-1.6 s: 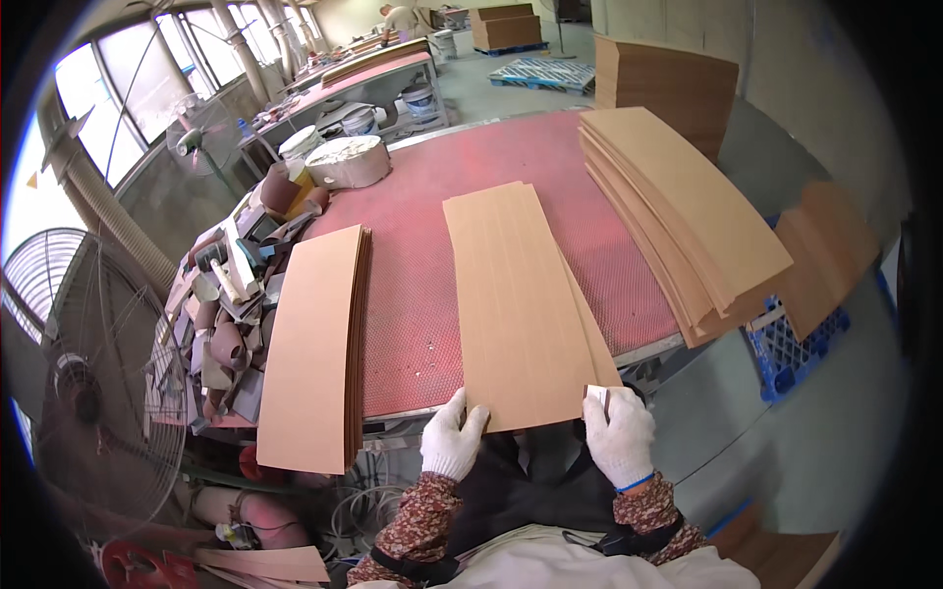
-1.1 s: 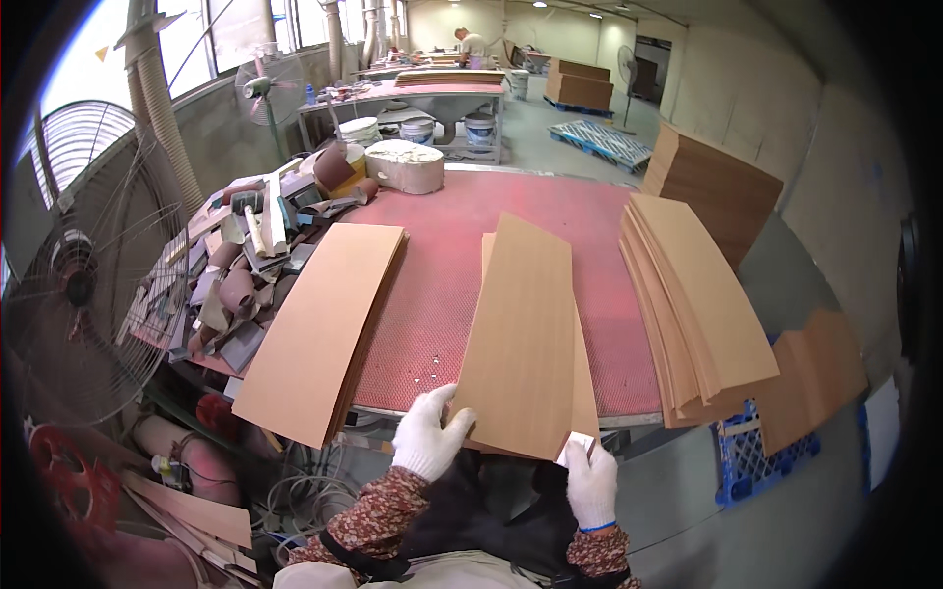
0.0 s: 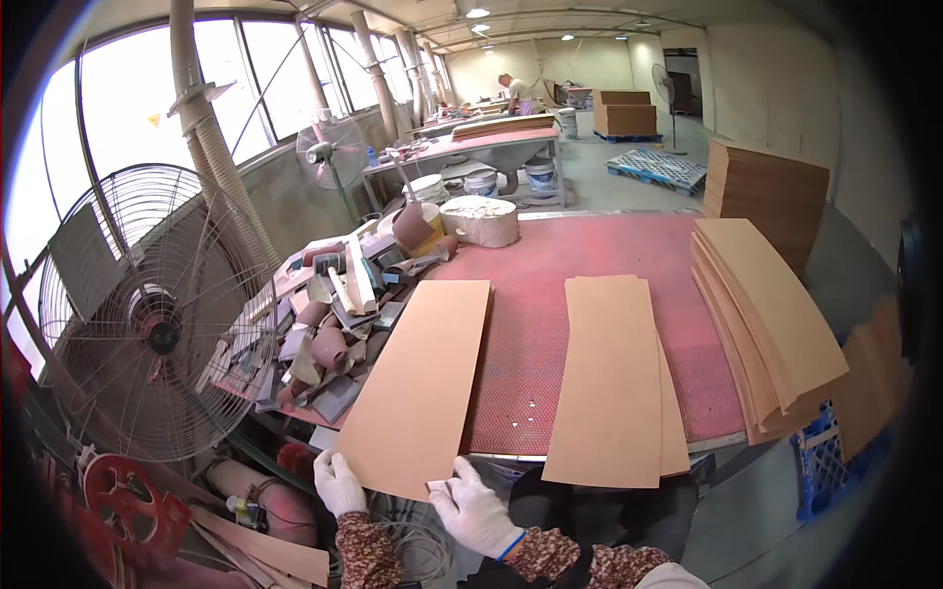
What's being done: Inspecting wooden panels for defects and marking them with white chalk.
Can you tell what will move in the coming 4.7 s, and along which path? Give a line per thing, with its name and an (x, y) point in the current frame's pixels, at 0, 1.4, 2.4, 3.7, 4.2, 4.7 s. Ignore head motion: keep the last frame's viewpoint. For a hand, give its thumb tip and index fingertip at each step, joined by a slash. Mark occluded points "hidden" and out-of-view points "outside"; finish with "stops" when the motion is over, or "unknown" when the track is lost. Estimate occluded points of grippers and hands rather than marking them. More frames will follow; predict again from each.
small white sanding block: (438, 487) (682, 470) (683, 470) (675, 400) (654, 304) (661, 269)
left hand: (337, 455)/(332, 448) (584, 461)/(565, 426) (597, 464)/(577, 427) (593, 436)/(585, 403) (599, 456)/(593, 421) (609, 469)/(607, 430)
right hand: (434, 489)/(436, 482) (683, 463)/(691, 451) (685, 467)/(686, 452) (667, 405)/(675, 409) (648, 305)/(659, 310) (657, 275)/(664, 276)

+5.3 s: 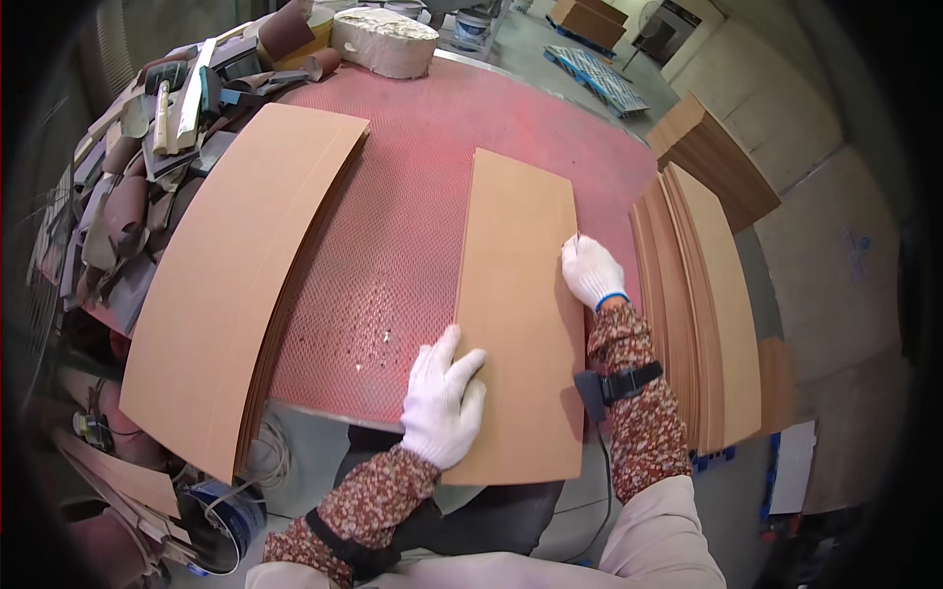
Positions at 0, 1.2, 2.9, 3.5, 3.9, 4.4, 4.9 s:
light brown wooden panel: (520, 306) (524, 313) (532, 320) (509, 263) (477, 199) (490, 224) (489, 225)
small white sanding block: (572, 243) (548, 476) (581, 174) (547, 194) (527, 230) (555, 370) (532, 384)
left hand: (473, 386)/(476, 356) (472, 366)/(472, 338) (490, 436)/(498, 401) (477, 345)/(480, 320) (453, 265)/(453, 246) (456, 284)/(458, 265) (457, 284)/(459, 266)
right hand: (569, 239)/(573, 252) (541, 477)/(548, 483) (572, 181)/(576, 184) (543, 189)/(548, 205) (521, 229)/(531, 244) (546, 370)/(556, 382) (524, 383)/(536, 396)

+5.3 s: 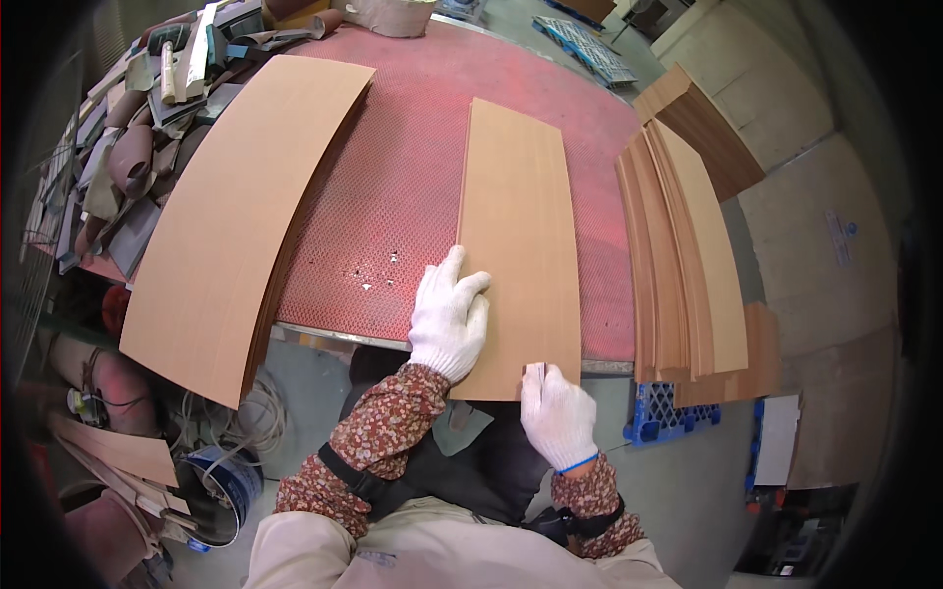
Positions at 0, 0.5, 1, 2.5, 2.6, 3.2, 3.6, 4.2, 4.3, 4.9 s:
light brown wooden panel: (520, 237) (524, 244) (522, 254) (523, 254) (521, 255) (523, 263) (526, 268) (532, 278) (528, 271) (522, 268)
small white sanding block: (535, 373) (548, 221) (549, 141) (537, 318) (535, 325) (508, 423) (507, 425) (536, 252) (538, 201) (537, 126)
left hand: (477, 298)/(480, 278) (485, 323)/(490, 299) (484, 354)/(492, 324) (479, 316)/(484, 298) (478, 315)/(484, 297) (475, 316)/(480, 295) (477, 324)/(480, 303) (479, 349)/(486, 326) (479, 353)/(486, 328) (480, 377)/(487, 345)
right hand: (528, 377)/(535, 380) (543, 219)/(549, 234) (546, 137)/(549, 153) (531, 316)/(540, 327) (530, 328)/(539, 338) (504, 424)/(510, 426) (497, 429)/(507, 428) (527, 251)/(534, 266) (532, 199)/(536, 213) (532, 133)/(536, 138)

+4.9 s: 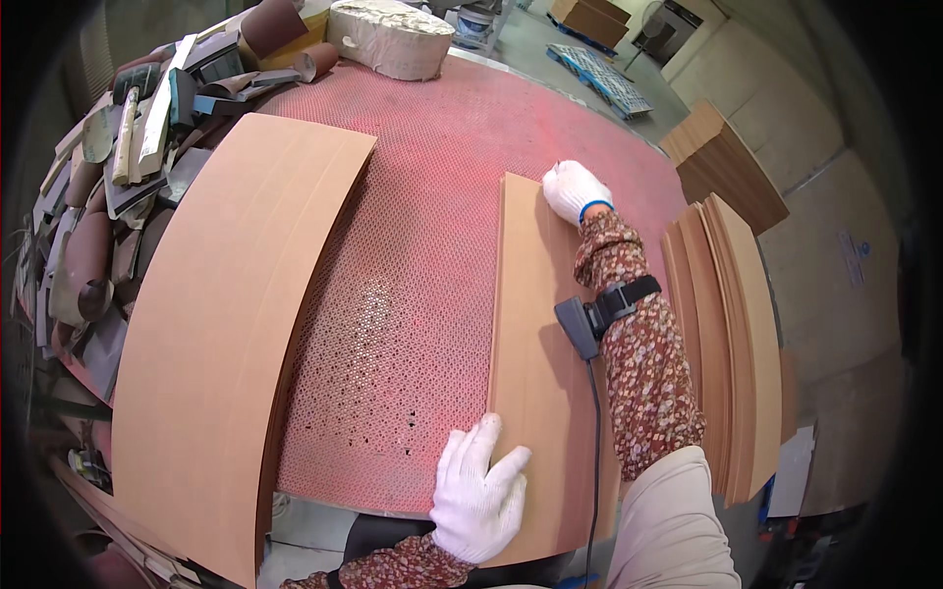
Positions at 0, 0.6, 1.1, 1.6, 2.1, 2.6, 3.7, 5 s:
light brown wooden panel: (557, 356) (558, 372) (567, 381) (568, 385) (573, 396) (575, 398) (567, 383) (574, 411)
small white sanding block: (553, 172) (556, 202) (565, 363) (553, 508) (523, 539) (531, 498) (554, 178) (556, 402)
left hand: (517, 481)/(523, 450) (516, 472)/(525, 450) (518, 449)/(521, 426) (511, 441)/(515, 417) (499, 454)/(507, 430) (499, 465)/(509, 440) (504, 502)/(515, 471) (507, 477)/(517, 452)
right hand: (549, 182)/(552, 186) (560, 210)/(563, 217) (566, 365)/(570, 377) (541, 514)/(552, 519) (510, 546)/(525, 548) (522, 501)/(533, 510) (550, 187)/(555, 191) (549, 406)/(556, 413)

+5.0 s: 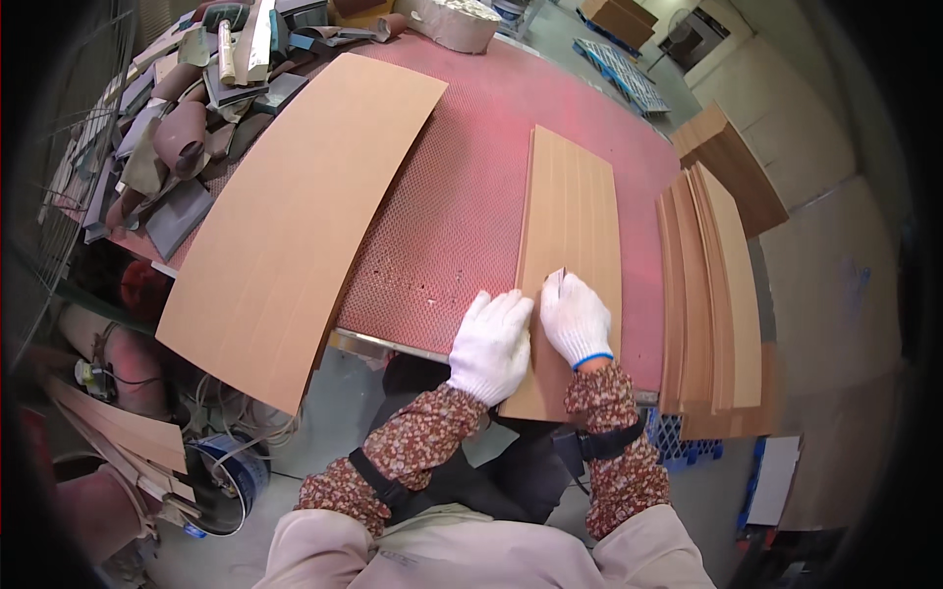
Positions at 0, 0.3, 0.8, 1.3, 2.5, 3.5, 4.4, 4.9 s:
light brown wooden panel: (570, 265) (572, 267) (565, 272) (556, 274) (371, 239) (304, 195) (289, 197) (289, 197)
small white sanding block: (556, 278) (545, 364) (533, 414) (592, 401) (439, 397) (302, 362) (529, 393) (589, 433)
left hand: (519, 331)/(528, 302) (515, 328)/(524, 299) (505, 322)/(517, 299) (490, 365)/(495, 336) (226, 379)/(253, 351) (164, 310)/(165, 293) (310, 338)/(290, 292) (521, 310)/(509, 272)
right hand: (551, 277)/(556, 293) (537, 363)/(546, 379) (527, 417)/(533, 424) (589, 403)/(594, 405) (430, 412)/(441, 376) (297, 381)/(299, 350) (525, 401)/(529, 403) (591, 427)/(590, 438)

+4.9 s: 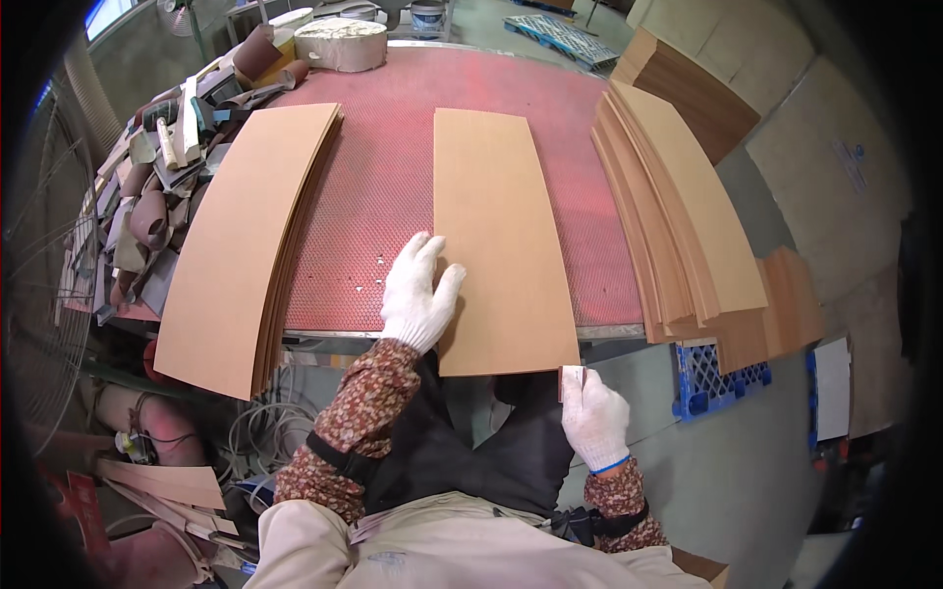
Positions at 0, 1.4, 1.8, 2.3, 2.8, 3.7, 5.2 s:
small white sanding block: (570, 380) (535, 156) (528, 117) (525, 119) (544, 199) (563, 378) (527, 146)
left hand: (453, 272)/(434, 241) (459, 303)/(447, 258) (457, 311)/(447, 263) (459, 307)/(450, 261) (459, 287)/(446, 254) (456, 274)/(445, 243) (469, 302)/(455, 256)
right hand: (568, 373)/(576, 386) (531, 156)/(542, 166) (523, 119)/(531, 129) (523, 122)/(529, 129) (541, 196)/(551, 209) (560, 373)/(567, 389) (521, 143)/(531, 155)

